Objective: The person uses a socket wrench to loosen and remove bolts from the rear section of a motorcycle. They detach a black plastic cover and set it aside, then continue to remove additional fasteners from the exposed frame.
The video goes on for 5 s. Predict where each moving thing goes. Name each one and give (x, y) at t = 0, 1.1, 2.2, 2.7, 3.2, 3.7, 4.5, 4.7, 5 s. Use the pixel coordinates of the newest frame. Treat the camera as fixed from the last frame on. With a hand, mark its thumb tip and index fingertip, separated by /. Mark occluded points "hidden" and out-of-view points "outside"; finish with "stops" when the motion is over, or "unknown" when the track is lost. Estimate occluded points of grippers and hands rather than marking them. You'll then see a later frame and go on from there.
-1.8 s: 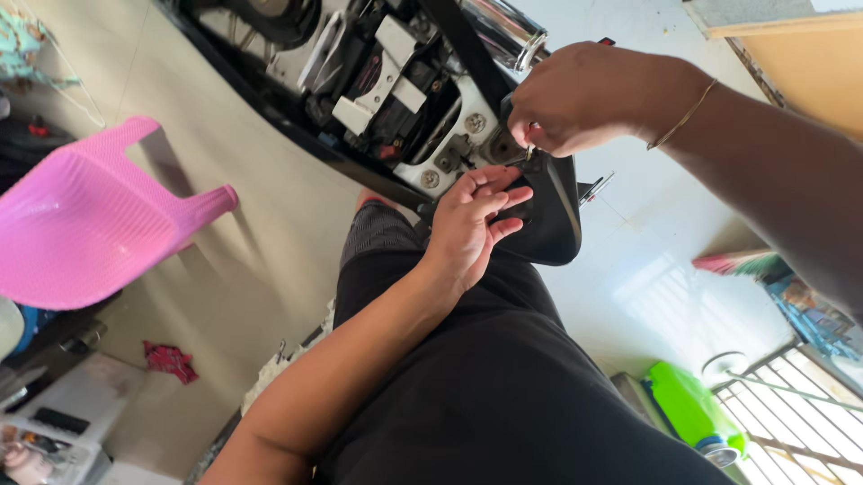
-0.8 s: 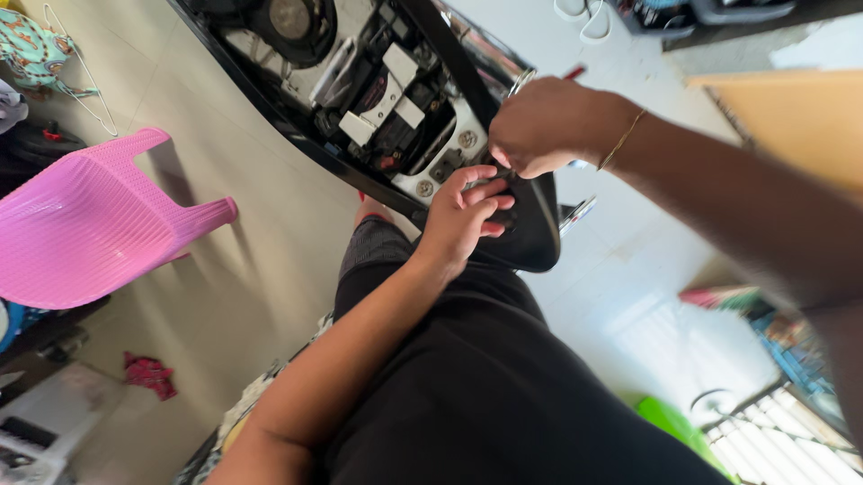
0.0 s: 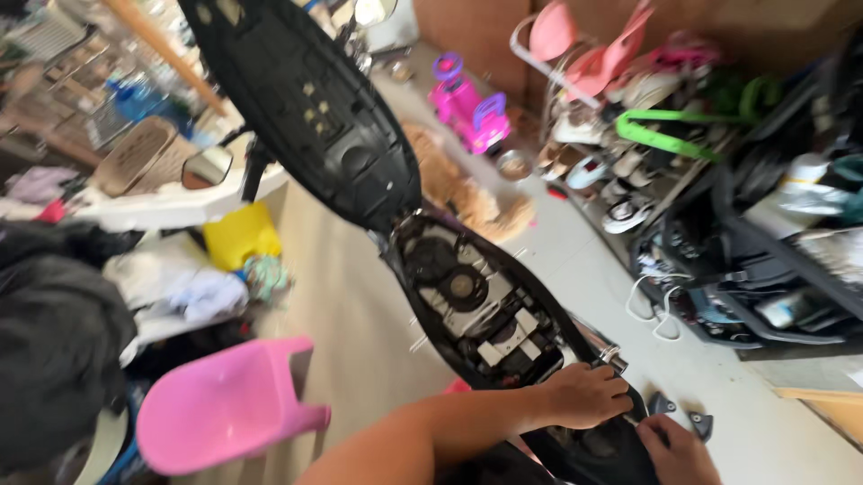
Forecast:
left hand: (610, 415)/(618, 407) (607, 425)/(610, 406) outside unknown
right hand: (640, 425)/(643, 422) outside outside unknown

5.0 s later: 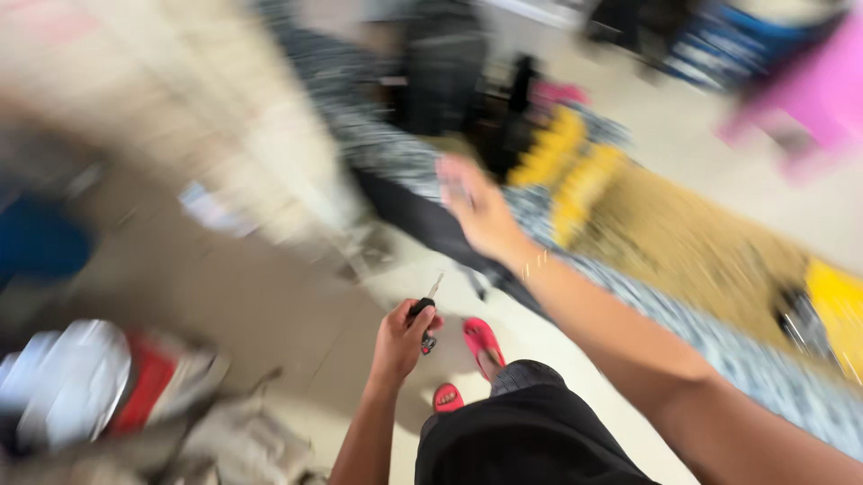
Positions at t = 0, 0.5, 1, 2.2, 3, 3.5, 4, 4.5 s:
black-headed key with carabiner keychain: (423, 313) (795, 474) outside outside outside outside outside outside
left hand: (433, 308)/(436, 315) outside outside outside outside outside outside outside
right hand: (451, 195)/(449, 168) outside outside outside outside outside outside outside

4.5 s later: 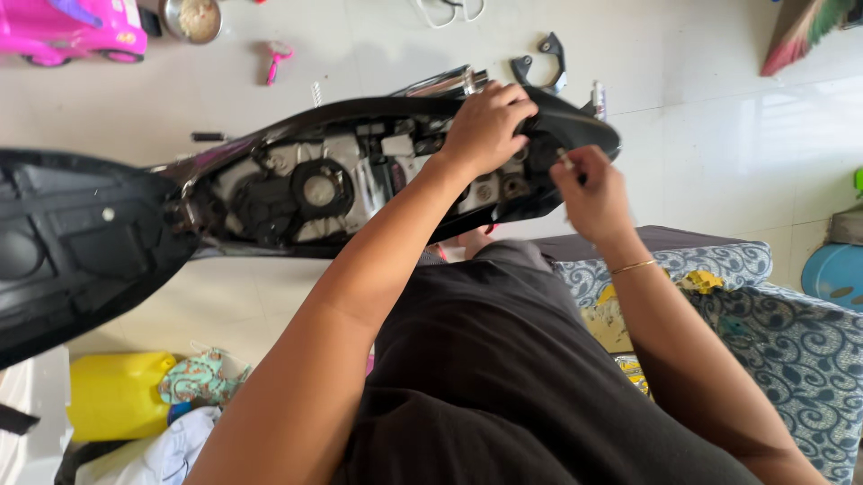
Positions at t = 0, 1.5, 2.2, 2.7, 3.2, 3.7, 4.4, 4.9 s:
black-headed key with carabiner keychain: (574, 171) (558, 183) (525, 203) (506, 191) (496, 195) (497, 193) (508, 196) (514, 178)
left hand: (525, 135)/(531, 113) (528, 133)/(526, 109) (534, 127)/(548, 96) (532, 126)/(537, 109) (530, 127)/(535, 112) (531, 123)/(533, 111) (528, 114)/(531, 108) (475, 147)/(487, 131)
right hand: (557, 167)/(566, 162) (553, 176)/(558, 179) (541, 174)/(540, 162) (532, 154)/(541, 126) (523, 154)/(534, 127) (524, 153)/(535, 122) (536, 145)/(538, 129) (488, 153)/(493, 147)

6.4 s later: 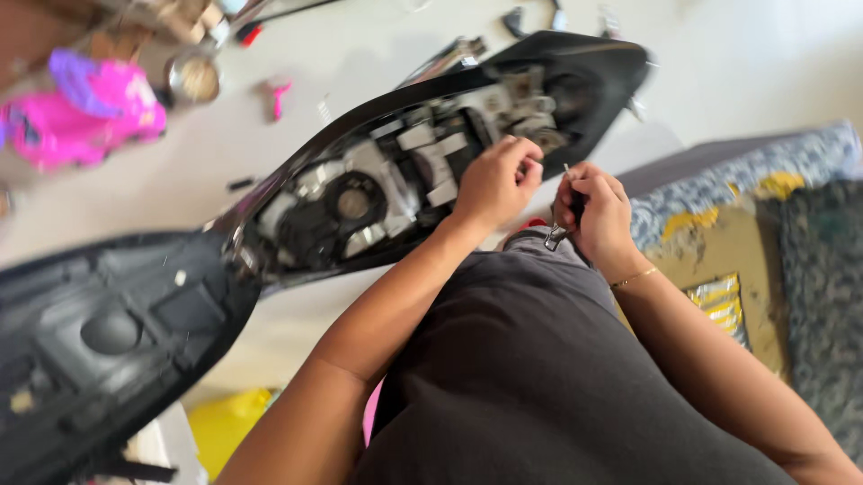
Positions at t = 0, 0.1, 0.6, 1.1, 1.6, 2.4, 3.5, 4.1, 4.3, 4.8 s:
black-headed key with carabiner keychain: (569, 213) (595, 222) (637, 278) (663, 249) stops
yellow Stanley wrench pouch: (717, 307) (717, 307) (717, 307) (717, 307) (717, 307) (717, 307) (733, 333) (735, 335) (734, 332) (726, 331)
left hand: (534, 167)/(533, 158) (585, 185)/(583, 177) (679, 281)/(673, 265) (662, 302)/(648, 286) (628, 322)/(618, 308) (681, 312)/(691, 299) (704, 286)/(700, 286) (704, 290)/(701, 292) (700, 288)/(693, 288) (698, 287)/(688, 287)
right hand: (580, 185)/(571, 186) (621, 199)/(617, 196) (698, 263)/(694, 265) (757, 269)/(771, 261) (648, 336)/(646, 331) (671, 315)/(678, 307) (705, 309)/(703, 297) (695, 312)/(725, 310) (697, 312)/(734, 310) (692, 300)/(717, 301)

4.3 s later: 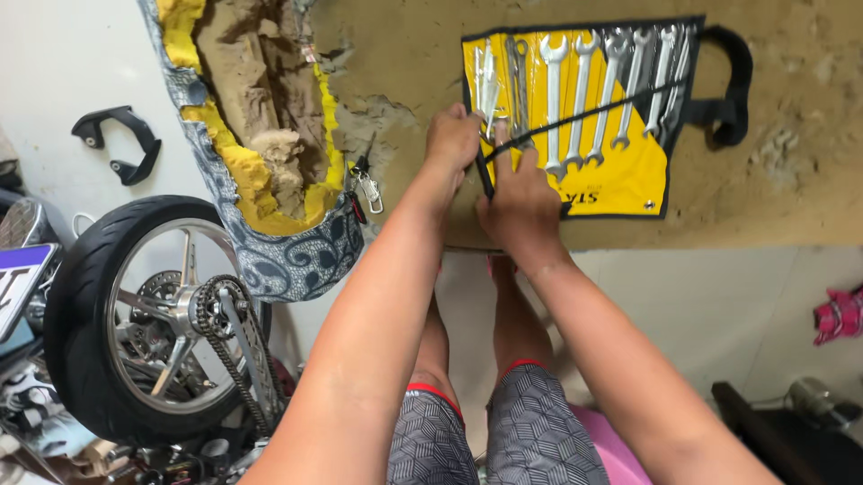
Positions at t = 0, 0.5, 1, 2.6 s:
yellow Stanley wrench pouch: (577, 119) (577, 120) (578, 122) (551, 156)
bunch of silver hex keys: (485, 84) (490, 74) (491, 103) (460, 281)
left hand: (484, 114)/(481, 124) (486, 110)/(484, 122) (477, 112)/(483, 124) (406, 309)/(405, 306)
right hand: (482, 199)/(505, 130) (470, 179)/(504, 117) (481, 195)/(506, 161) (508, 248)/(516, 243)

